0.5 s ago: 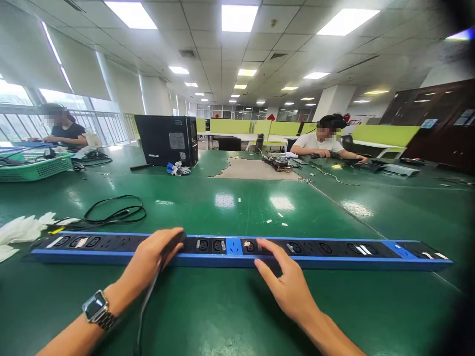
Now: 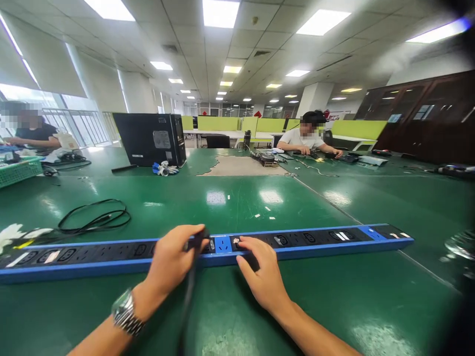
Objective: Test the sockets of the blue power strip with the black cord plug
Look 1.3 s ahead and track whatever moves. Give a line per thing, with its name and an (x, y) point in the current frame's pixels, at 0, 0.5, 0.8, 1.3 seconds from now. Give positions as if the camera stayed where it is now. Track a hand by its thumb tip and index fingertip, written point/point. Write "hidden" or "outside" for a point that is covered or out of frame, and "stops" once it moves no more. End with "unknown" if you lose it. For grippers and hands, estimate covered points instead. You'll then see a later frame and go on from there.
black power cord with plug: (196, 247) (232, 258) (227, 261) (286, 233)
left hand: (200, 244)/(200, 233) (222, 245)/(230, 238) (215, 259)/(223, 236) (217, 257)/(214, 234)
right hand: (242, 260)/(239, 249) (233, 263)/(235, 242) (219, 247)/(216, 229) (264, 220)/(262, 215)

